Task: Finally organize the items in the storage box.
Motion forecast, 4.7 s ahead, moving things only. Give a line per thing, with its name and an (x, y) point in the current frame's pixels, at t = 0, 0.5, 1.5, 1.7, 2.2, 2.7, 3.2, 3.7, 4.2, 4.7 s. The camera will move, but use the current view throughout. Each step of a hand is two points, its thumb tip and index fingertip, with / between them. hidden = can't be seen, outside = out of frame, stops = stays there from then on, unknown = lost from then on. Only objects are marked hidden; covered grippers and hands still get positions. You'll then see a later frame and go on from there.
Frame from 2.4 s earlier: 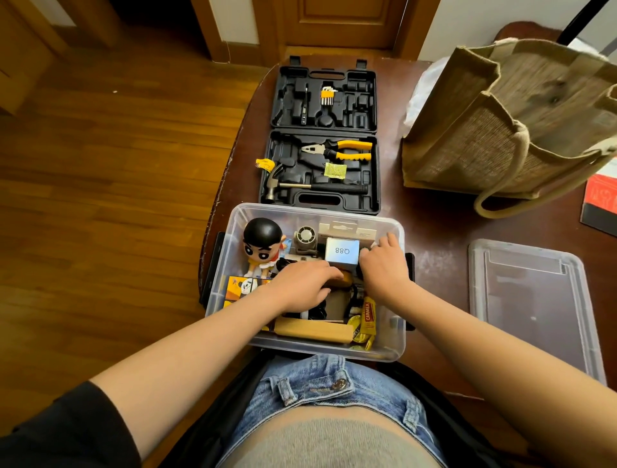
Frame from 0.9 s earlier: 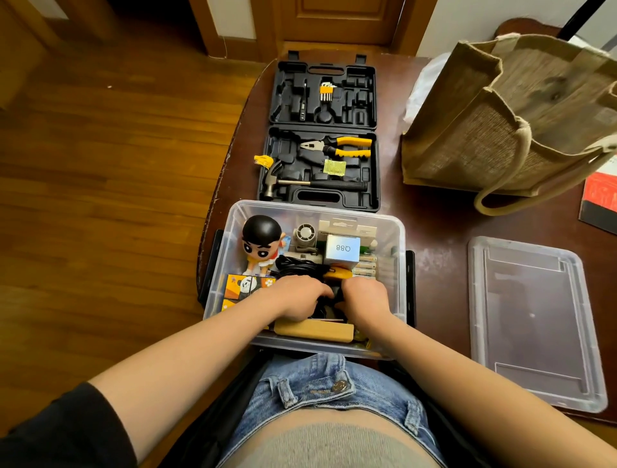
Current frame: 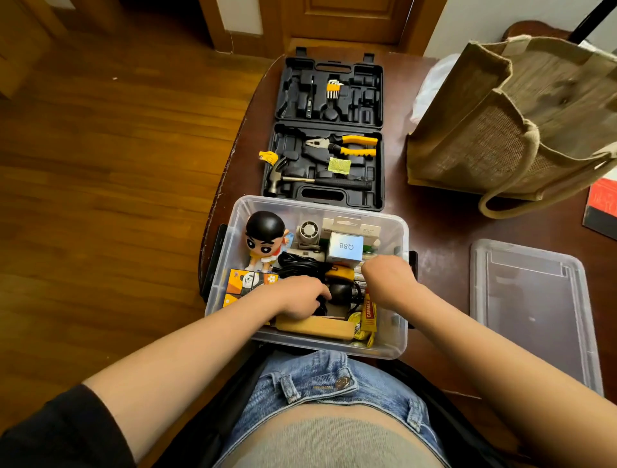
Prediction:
yellow tube with red cap: (368, 314) (369, 318) (368, 307) (363, 282) (365, 284) (367, 281) (346, 303) hidden hidden hidden
coiled black cable with white strap: (320, 307) (320, 310) hidden hidden (301, 290) (301, 290) (304, 297) (307, 305) stops
left hand: (317, 300)/(332, 293) (318, 302)/(327, 300) (354, 316)/(345, 308) (352, 319)/(343, 310) (348, 309)/(341, 300) (353, 319)/(343, 319) (343, 296)/(338, 288) (324, 273)/(321, 266) (333, 285)/(321, 283) (320, 297)/(317, 284)
right hand: (379, 277)/(375, 282) (368, 285)/(363, 281) (374, 281)/(368, 281) (370, 300)/(366, 301) (366, 300)/(362, 301) (361, 301)/(361, 303) (369, 291)/(360, 290) (342, 288)/(354, 286) (346, 290)/(344, 291) (361, 295)/(358, 287)

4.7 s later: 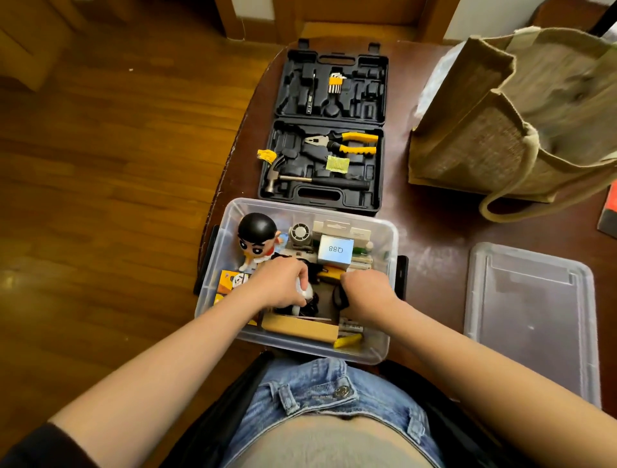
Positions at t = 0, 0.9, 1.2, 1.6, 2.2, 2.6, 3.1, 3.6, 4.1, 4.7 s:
yellow tube with red cap: hidden hidden hidden (352, 280) (352, 281) (353, 284) (354, 280) (354, 280) (354, 280) (343, 291)
coiled black cable with white strap: (302, 307) hidden hidden hidden (319, 304) (319, 303) (316, 303) (314, 303) stops
black computer mouse: (340, 296) (348, 292) (345, 297) (341, 299) (330, 302) (326, 297) stops
left hand: (308, 299)/(305, 286) (337, 289)/(316, 273) (331, 285)/(316, 279) (328, 294)/(331, 303) (306, 301)/(323, 285) (306, 301)/(321, 285) (308, 302)/(320, 285) (307, 313)/(317, 319) (296, 311)/(299, 319) (300, 311)/(299, 320)
right hand: (349, 299)/(348, 290) (356, 292)/(355, 282) (351, 294)/(353, 284) (347, 300)/(350, 284) (337, 309)/(337, 297) (345, 302)/(337, 300) (344, 301)/(341, 301) (340, 301)/(341, 303) (334, 303)/(340, 301) (359, 284)/(361, 261)

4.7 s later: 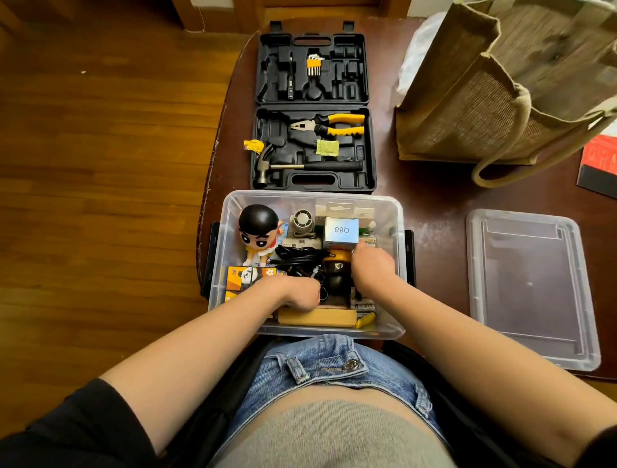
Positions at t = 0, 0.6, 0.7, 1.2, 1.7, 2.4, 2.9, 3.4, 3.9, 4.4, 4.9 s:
yellow tube with red cap: (354, 273) (344, 287) (338, 286) (335, 298) (331, 302) (327, 302) (327, 302) (327, 301) (334, 301) stops
coiled black cable with white strap: (319, 290) (323, 291) (322, 290) (320, 288) hidden hidden hidden hidden hidden hidden (306, 295)
black cable bundle with grey tie: (300, 258) (300, 258) (300, 258) (300, 258) (300, 258) (300, 258) (300, 258) (300, 258) (300, 258) (300, 258) (314, 267)
left hand: (312, 299)/(313, 307) (311, 298)/(312, 306) (310, 298)/(312, 305) (305, 296)/(304, 307) (307, 299)/(313, 305) (310, 299)/(314, 311) (313, 299)/(310, 307) (310, 296)/(312, 302) (314, 299)/(312, 297) (312, 289)/(314, 291) (306, 265)/(313, 258)
right hand: (367, 264)/(365, 242) (345, 276)/(358, 274) (343, 280)/(353, 278) (351, 293)/(353, 298) (342, 298)/(349, 293) (326, 299)/(348, 292) (324, 297)/(345, 290) (336, 290)/(349, 282) (373, 295)/(359, 299) (369, 302)/(360, 304) (367, 309)/(362, 309)

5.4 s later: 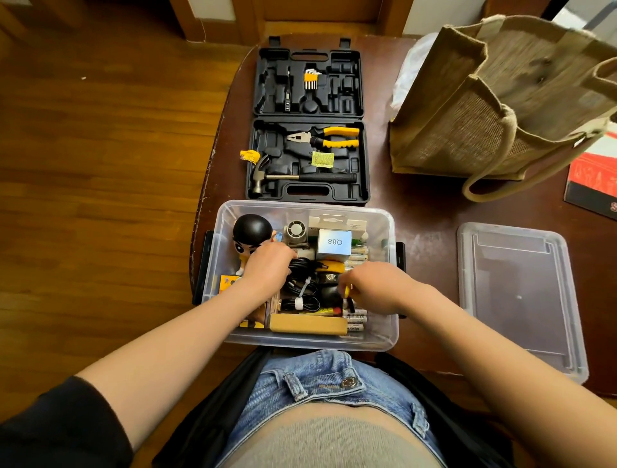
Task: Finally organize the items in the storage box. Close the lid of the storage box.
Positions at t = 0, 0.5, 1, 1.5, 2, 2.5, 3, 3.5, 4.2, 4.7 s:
slim yellow stick-shaped tool: (347, 292) (358, 263) (361, 260) (359, 257) (360, 269) stops
right hand: (352, 286)/(343, 291) (351, 293)/(353, 277) (352, 284)/(350, 269) (348, 283)/(354, 270) (342, 287)/(342, 296) (302, 295)/(300, 288) (300, 300)/(303, 290) (287, 295)/(293, 288) (321, 301)/(326, 302) (322, 296)/(323, 295)

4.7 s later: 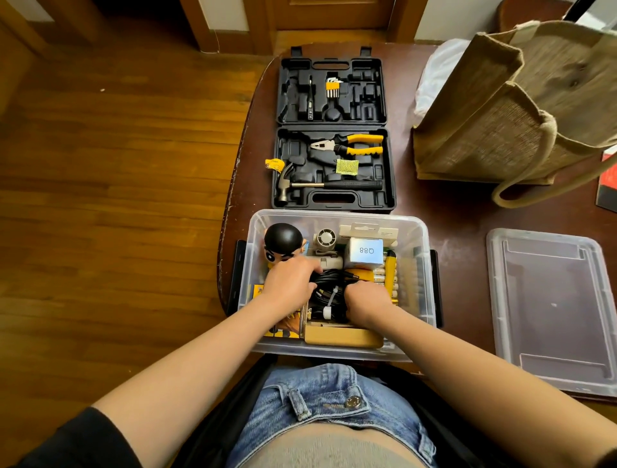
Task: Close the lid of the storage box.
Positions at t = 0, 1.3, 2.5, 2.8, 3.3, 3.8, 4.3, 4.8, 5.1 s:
clear plastic lid: (553, 306) (551, 306) (562, 324) (548, 327) (443, 278) (358, 282) (338, 277) (336, 280) (338, 283)
left hand: (315, 279)/(323, 263) (511, 343)/(500, 333) (524, 322)/(507, 312) (514, 291)/(510, 294) (380, 298)/(382, 293) (242, 312)/(239, 305) (237, 270)/(224, 271) (251, 234)/(242, 225) (248, 241)/(246, 230)
right hand: (352, 305)/(352, 304) outside outside outside (541, 292)/(529, 283) (440, 247)/(427, 258) (418, 246)/(412, 236) (419, 245)/(410, 240) (419, 248)/(410, 233)

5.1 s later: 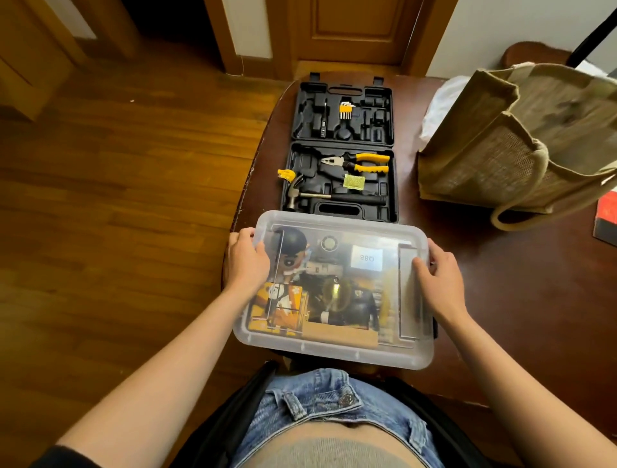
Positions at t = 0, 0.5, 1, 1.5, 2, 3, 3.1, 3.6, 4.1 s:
left hand: (255, 240)/(255, 229) (274, 224)/(272, 201) (284, 223)/(275, 200) (285, 218)/(271, 194) (263, 284)/(243, 262) (228, 251)/(237, 262) (238, 248)/(244, 257) (240, 226)/(265, 238) (243, 230)/(275, 248)
right hand: (417, 258)/(409, 244) (406, 234)/(416, 215) (396, 228)/(399, 218) (396, 228)/(406, 215) (393, 303)/(413, 277) (443, 285)/(437, 297) (429, 275)/(422, 287) (442, 254)/(402, 275) (435, 259)/(406, 276)

